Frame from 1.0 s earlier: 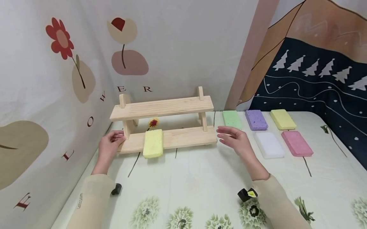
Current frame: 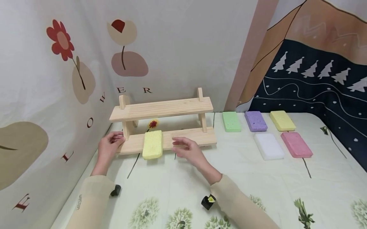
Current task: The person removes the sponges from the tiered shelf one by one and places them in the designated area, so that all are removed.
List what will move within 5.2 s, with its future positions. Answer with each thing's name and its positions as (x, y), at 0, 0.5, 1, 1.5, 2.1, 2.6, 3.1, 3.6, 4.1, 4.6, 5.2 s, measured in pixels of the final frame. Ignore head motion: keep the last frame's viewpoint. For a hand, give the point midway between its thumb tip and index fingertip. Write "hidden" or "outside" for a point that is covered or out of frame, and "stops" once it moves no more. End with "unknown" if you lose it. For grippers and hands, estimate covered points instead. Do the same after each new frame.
yellow sponge: (153, 144) (152, 145) (158, 146) (176, 142) (195, 140) (216, 136) (234, 138) (237, 143) stops
right hand: (168, 144) (154, 146) (161, 147) (179, 144) (201, 142) (223, 138) (240, 140) (243, 144) (242, 146) stops

